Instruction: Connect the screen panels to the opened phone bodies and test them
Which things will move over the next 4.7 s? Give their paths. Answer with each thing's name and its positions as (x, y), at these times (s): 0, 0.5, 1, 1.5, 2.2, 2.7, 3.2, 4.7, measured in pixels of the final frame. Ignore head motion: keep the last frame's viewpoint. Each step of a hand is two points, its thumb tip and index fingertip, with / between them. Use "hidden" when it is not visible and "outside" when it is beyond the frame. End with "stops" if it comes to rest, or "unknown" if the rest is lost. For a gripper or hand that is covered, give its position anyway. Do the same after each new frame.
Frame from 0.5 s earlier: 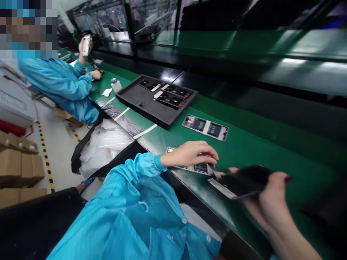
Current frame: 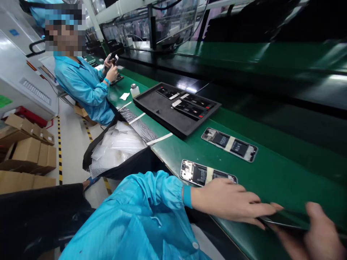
black phone screen panel: (287, 220) (267, 206) (244, 195) (256, 198) (256, 198) (256, 198) (256, 198) (252, 197)
left hand: (272, 226)/(267, 215) (272, 204)/(251, 197) (207, 166)/(208, 169) (200, 167)/(201, 169) (184, 172)/(192, 167) (187, 179)/(193, 170) (186, 180)/(192, 172) (207, 192)/(217, 169)
right hand: (301, 200)/(287, 195) (251, 210)/(272, 191) (234, 207)/(231, 175) (204, 174)/(198, 168) (208, 180)/(197, 174) (206, 181)/(199, 175) (206, 181)/(199, 175) (238, 214)/(243, 183)

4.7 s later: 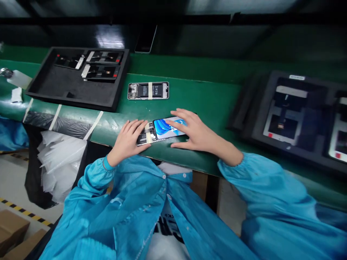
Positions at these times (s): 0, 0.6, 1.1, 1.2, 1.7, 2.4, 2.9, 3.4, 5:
black phone screen panel: (172, 127) (178, 125) (178, 125) (179, 125) (179, 124) (178, 125) (179, 126) (171, 128) (66, 73)
left hand: (150, 144)/(147, 122) (144, 143)/(144, 124) (142, 143)/(145, 125) (142, 143)/(144, 126) (142, 142)/(144, 126) (143, 143)/(146, 126) (144, 143)/(148, 125) (140, 136)/(144, 128) (78, 67)/(46, 53)
right hand: (170, 146)/(165, 120) (183, 139)/(197, 103) (183, 140)/(204, 99) (183, 140)/(205, 100) (183, 140)/(203, 100) (183, 138)/(194, 104) (183, 139)/(194, 104) (173, 137)/(171, 113) (219, 125)/(211, 118)

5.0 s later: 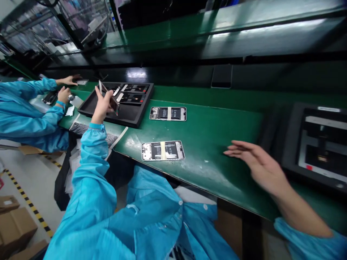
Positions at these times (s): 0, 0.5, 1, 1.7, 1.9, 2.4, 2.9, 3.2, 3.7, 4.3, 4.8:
black phone screen panel: (110, 99) (115, 106) (120, 111) stops
black phone screen panel: outside outside outside outside outside (276, 146) (183, 167) (187, 150) (192, 149) stops
right hand: (239, 150)/(232, 144) (225, 153)/(220, 146) (325, 147)/outside outside (315, 145)/outside (258, 170)/(305, 128) (182, 182)/(179, 154) (187, 161)/(179, 140) (161, 149)/(156, 146) (161, 154)/(156, 151) (160, 153)/(156, 150)

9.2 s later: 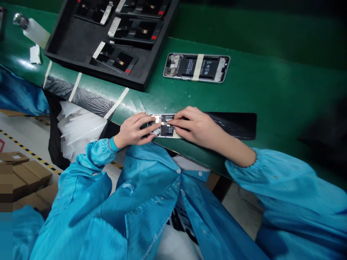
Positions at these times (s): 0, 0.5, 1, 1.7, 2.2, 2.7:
black phone screen panel: (227, 125) (227, 125) (216, 126) (227, 126) (234, 128) (237, 129)
left hand: (152, 135)/(159, 126) (152, 131)/(162, 124) (167, 137)/(179, 114) (196, 137)/(216, 109) (195, 140)/(216, 113) (198, 141)/(215, 113)
right hand: (172, 127)/(167, 124) (173, 127)/(167, 122) (208, 145)/(219, 111) (215, 148)/(232, 127) (243, 152)/(317, 118) (246, 155)/(319, 120)

